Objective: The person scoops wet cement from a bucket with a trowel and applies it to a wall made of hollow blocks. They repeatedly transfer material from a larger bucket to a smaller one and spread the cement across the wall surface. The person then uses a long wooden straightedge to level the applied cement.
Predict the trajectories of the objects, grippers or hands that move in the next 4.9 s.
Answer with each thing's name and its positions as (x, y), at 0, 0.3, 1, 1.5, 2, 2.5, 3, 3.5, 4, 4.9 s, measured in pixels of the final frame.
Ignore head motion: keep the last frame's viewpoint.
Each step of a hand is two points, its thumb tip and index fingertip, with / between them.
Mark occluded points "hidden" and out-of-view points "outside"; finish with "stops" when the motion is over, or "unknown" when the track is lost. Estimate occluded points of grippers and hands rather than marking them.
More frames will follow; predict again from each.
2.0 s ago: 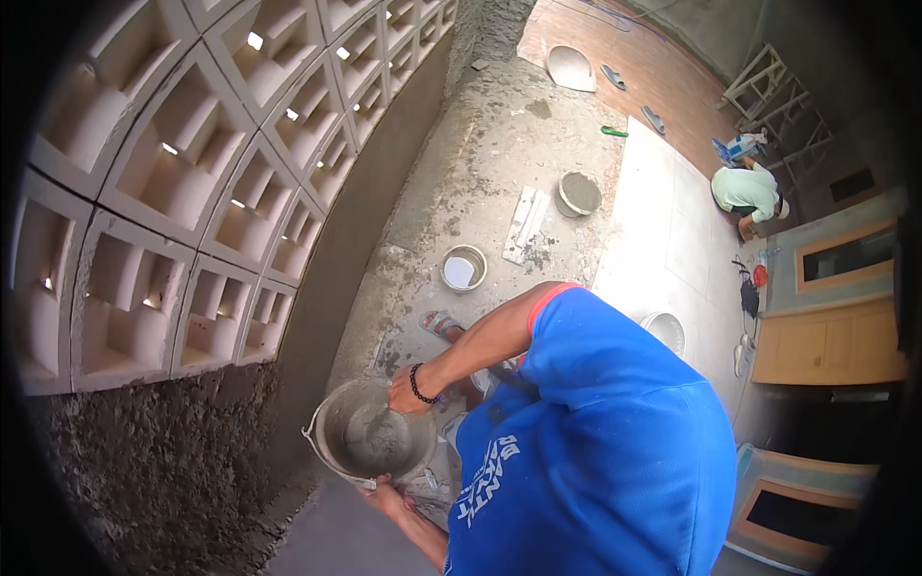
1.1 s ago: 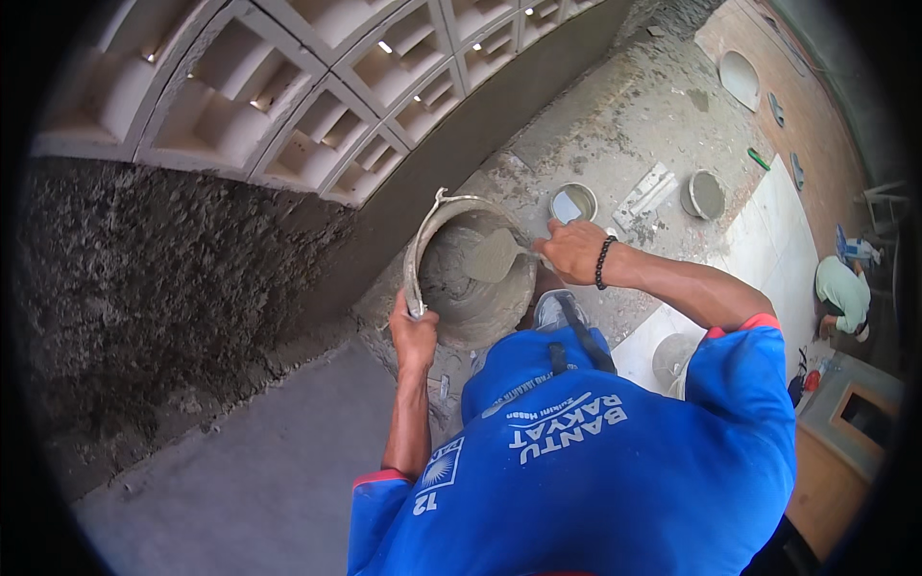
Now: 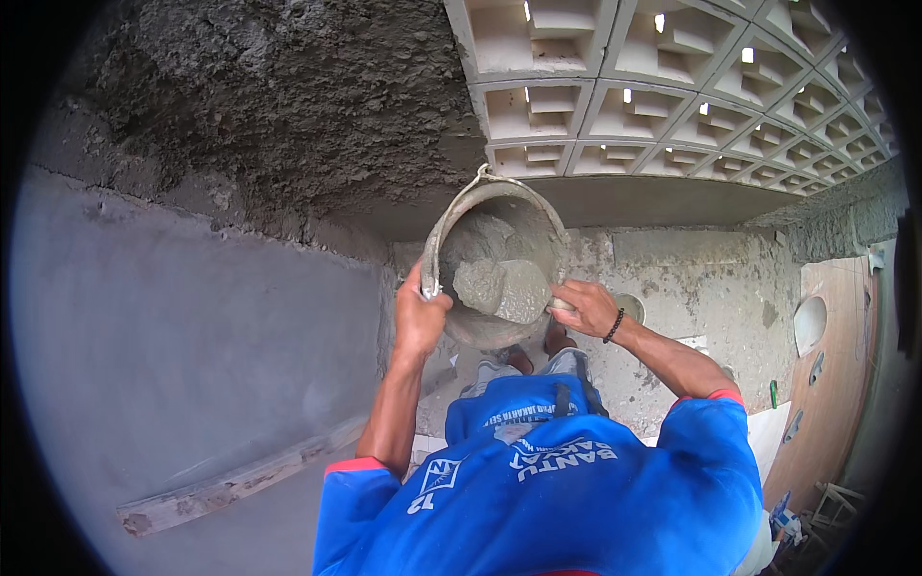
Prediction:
grey cement bucket with handle: (497, 264) (475, 256) (426, 320) (429, 320) (432, 324) (433, 328) (441, 326) (446, 327) (453, 321) (451, 265)
steel trowel with wooden handle: (521, 292) (515, 237) (483, 113) (493, 59) (500, 128) (517, 56) (462, 99) (500, 24) (496, 58) (448, 238)
left hand: (447, 300)/(439, 253) (434, 301)/(421, 262) (410, 359)/(389, 332) (412, 360)/(395, 336) (414, 363)/(396, 340) (418, 364)/(399, 340) (424, 363)/(408, 342) (428, 362)/(410, 341) (435, 359)/(420, 337) (422, 303)/(401, 262)
right hand: (554, 314)/(550, 290) (551, 267)/(547, 240) (535, 140)/(542, 127) (547, 76)/(550, 59) (554, 143)/(551, 128) (581, 73)/(584, 55) (520, 126)/(520, 108) (568, 40)/(579, 31) (561, 77)/(563, 60) (501, 258)/(504, 245)

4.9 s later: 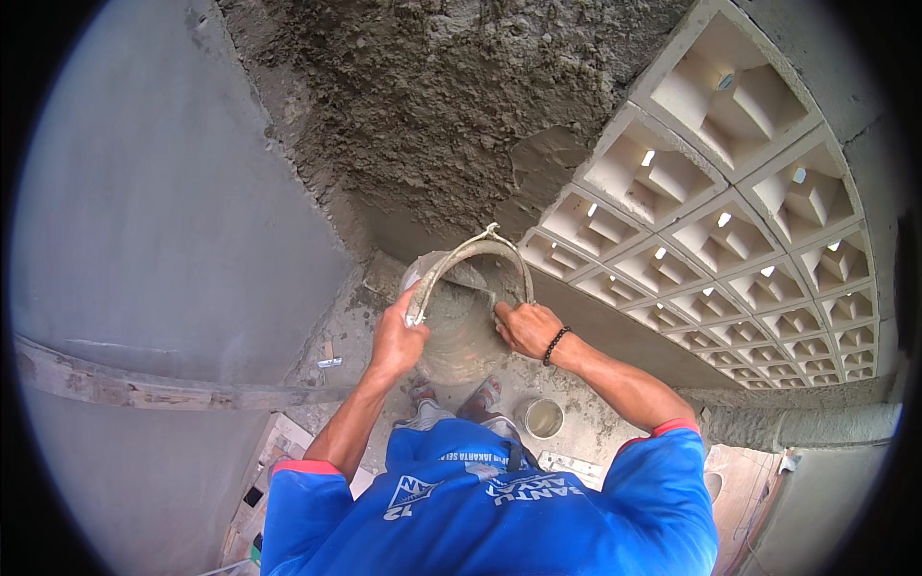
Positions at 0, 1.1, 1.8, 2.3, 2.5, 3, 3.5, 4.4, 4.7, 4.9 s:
grey cement bucket with handle: (464, 310) (482, 303) (474, 265) (442, 286) (432, 289) (423, 293) (456, 275) (490, 269) (484, 277) (483, 284)
steel trowel with wooden handle: (468, 285) (480, 328) (557, 259) (612, 181) (613, 170) (631, 131) (651, 122) (652, 163) (632, 158) (640, 157)
left hand: (421, 326)/(422, 281) (453, 301)/(465, 253) (420, 270)/(428, 224) (393, 298)/(398, 260) (384, 304)/(387, 267) (378, 310)/(379, 275) (414, 300)/(412, 270) (453, 293)/(443, 264) (447, 301)/(439, 272) (446, 308)/(439, 281)
right hand: (502, 326)/(510, 317) (528, 357)/(513, 333) (582, 326)/(587, 290) (635, 256)/(654, 230) (637, 240)/(650, 222) (675, 187)/(677, 178) (706, 168)/(706, 168) (687, 228)/(689, 228) (665, 221)/(667, 223) (673, 219)/(672, 218)

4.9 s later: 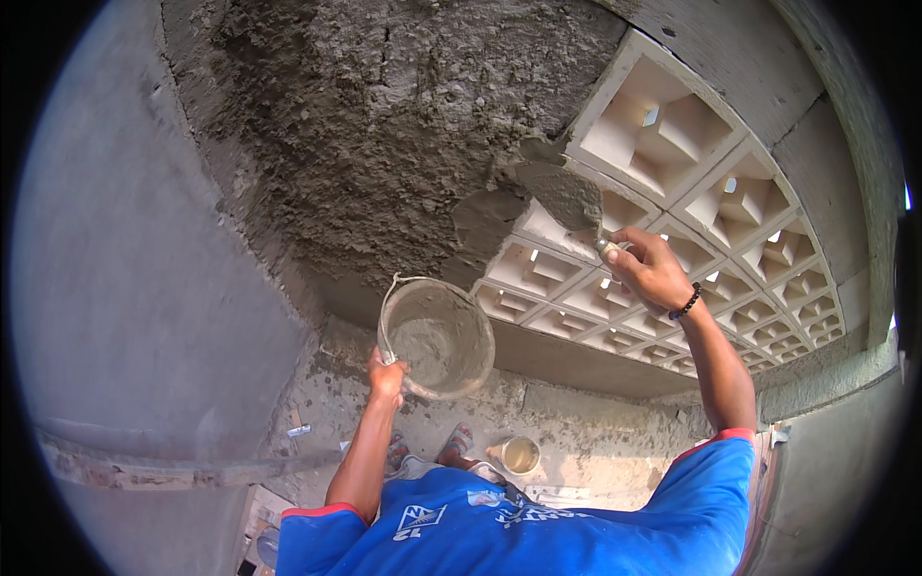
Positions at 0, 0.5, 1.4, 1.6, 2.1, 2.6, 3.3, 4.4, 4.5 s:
grey cement bucket with handle: (436, 340) (445, 354) (454, 379) (449, 376) (448, 380) (433, 385) (433, 384) (448, 375) (448, 371)
steel trowel with wooden handle: (569, 200) (578, 196) (560, 204) (574, 213) (542, 178) (580, 207) (611, 174) (476, 352) (472, 353)
left hand: (405, 367)/(394, 343) (415, 379)/(405, 358) (424, 400)/(414, 372) (419, 399)/(409, 372) (416, 404)/(408, 378) (402, 410)/(393, 385) (404, 410)/(395, 383) (404, 391)/(399, 347) (407, 390)/(402, 346)
right hand: (608, 253)/(607, 250) (608, 259)/(615, 248) (598, 256)/(596, 252) (612, 264)/(616, 256) (581, 233)/(577, 234) (618, 271)/(620, 255) (654, 235)/(655, 226) (516, 367)/(516, 361) (514, 371)/(506, 360)

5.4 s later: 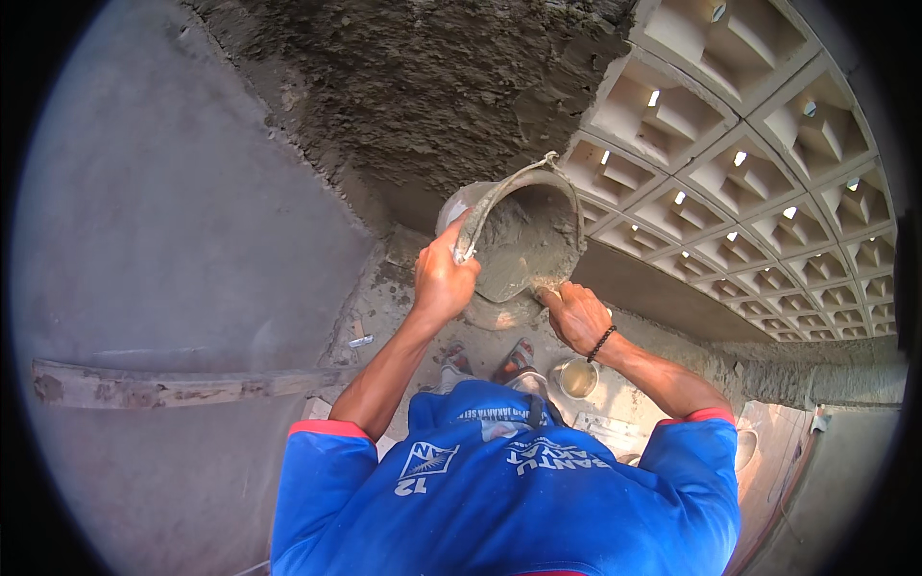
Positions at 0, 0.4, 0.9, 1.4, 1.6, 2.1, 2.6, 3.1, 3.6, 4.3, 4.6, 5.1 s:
grey cement bucket with handle: (511, 245) (507, 235) (500, 199) (498, 208) (507, 207) (533, 220) (528, 228) (517, 243) (526, 247) (508, 270) (504, 275) (507, 280)
steel trowel with wooden handle: (511, 274) (504, 259) (578, 173) (654, 42) (666, 7) outside (636, 110) (667, 70) (710, 15) outside outside (710, 7)
left hand: (470, 261)/(469, 210) (454, 255)/(452, 206) (442, 230)/(437, 181) (446, 238)/(443, 195) (456, 237)/(451, 194) (479, 246)/(477, 202) (482, 256)/(476, 215) (474, 269)/(467, 232) (481, 275)/(474, 239) (468, 302)/(456, 264) (464, 307)/(453, 269) (467, 308)/(460, 273)
right hand: (555, 314)/(543, 292) (543, 304)/(539, 281) (616, 240)/(623, 211) (714, 100)/(716, 89) (728, 54)/(730, 63) (777, 57)/(776, 51) (688, 166)/(696, 154) (730, 115)/(727, 110) (774, 103)/(778, 76) (781, 72)/(757, 59) (770, 86)/(764, 43) (781, 99)/(766, 53)

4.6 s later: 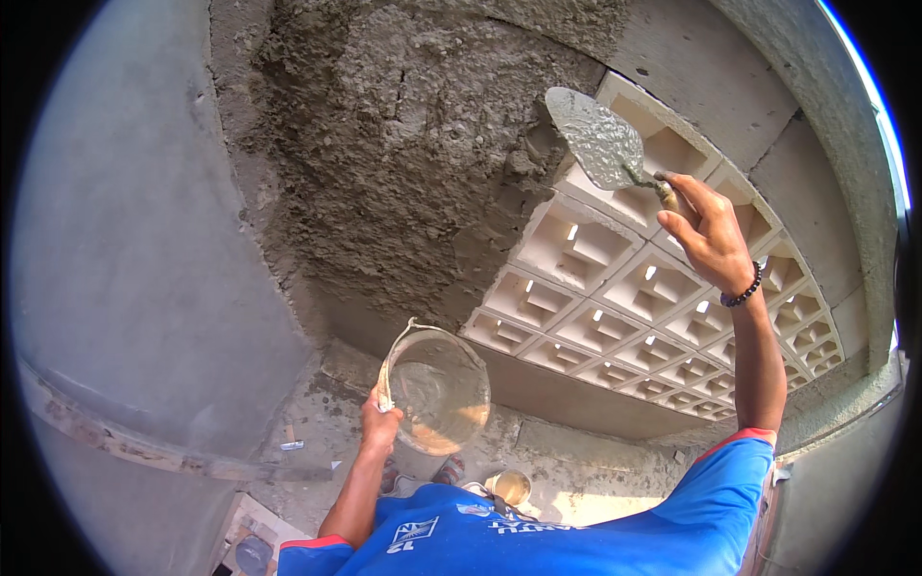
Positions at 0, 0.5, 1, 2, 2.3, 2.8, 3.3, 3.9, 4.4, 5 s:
grey cement bucket with handle: (435, 390) (438, 395) (432, 395) (439, 397) (437, 386) (444, 376) (456, 379) (443, 366) (411, 366) (403, 373)
steel trowel with wooden handle: (602, 144) (620, 151) (586, 165) (628, 139) (518, 315) (439, 388) (470, 389) (453, 378) (521, 294) (607, 197)
left hand: (398, 417)/(388, 383) (401, 419)/(395, 387) (395, 416)/(391, 389) (398, 421)/(394, 388) (398, 411)/(390, 377) (396, 402)/(389, 358) (408, 401)/(409, 356) (392, 392)/(388, 346) (373, 393)/(365, 353) (365, 399)/(357, 366)
right hand: (661, 212)/(661, 175) (675, 218)/(664, 182) (651, 206)/(634, 179) (688, 195)/(675, 159) (591, 361)/(572, 327) (487, 412)/(474, 395) (507, 414)/(503, 403) (504, 425)/(501, 399) (620, 340)/(627, 295) (733, 226)/(705, 190)

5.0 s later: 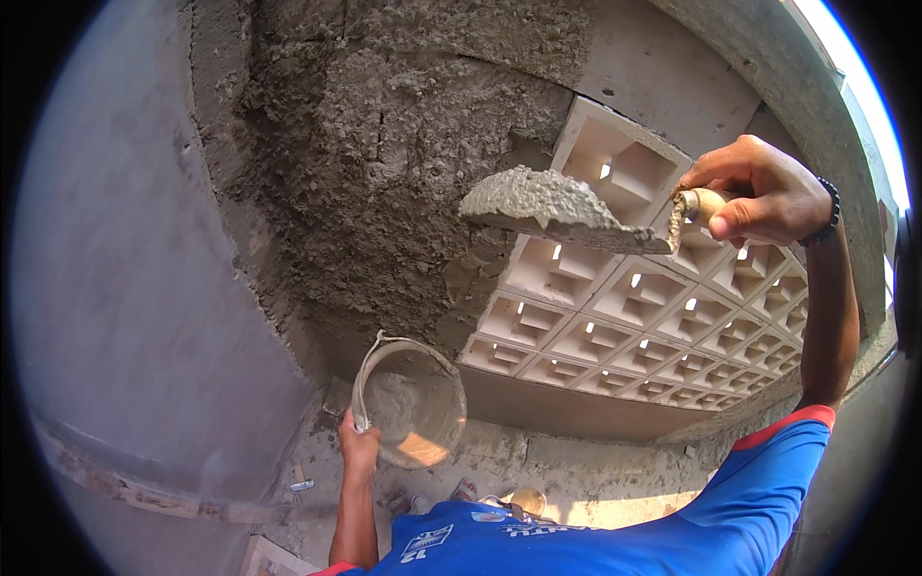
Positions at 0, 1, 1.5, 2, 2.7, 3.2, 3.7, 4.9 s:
grey cement bucket with handle: (411, 403) (434, 413) (429, 418) (426, 421) (427, 421) (433, 417) (427, 420) (479, 413)
steel trowel with wooden handle: (591, 223) (604, 111) (596, 118) (628, 130) (635, 104) (555, 155) (608, 217) (459, 408)
left hand: (377, 432)/(365, 401) (400, 437)/(395, 413) (398, 441)/(392, 415) (395, 444)/(388, 419) (396, 447)/(389, 419) (398, 443)/(392, 417) (396, 446)/(387, 414) (448, 453)/(428, 418)
right hand: (708, 236)/(682, 203) (683, 147)/(660, 114) (687, 161)/(662, 126) (712, 175)/(687, 142) (719, 140)/(695, 107) (628, 199)/(613, 174) (683, 282)/(665, 247) (509, 418)/(496, 406)

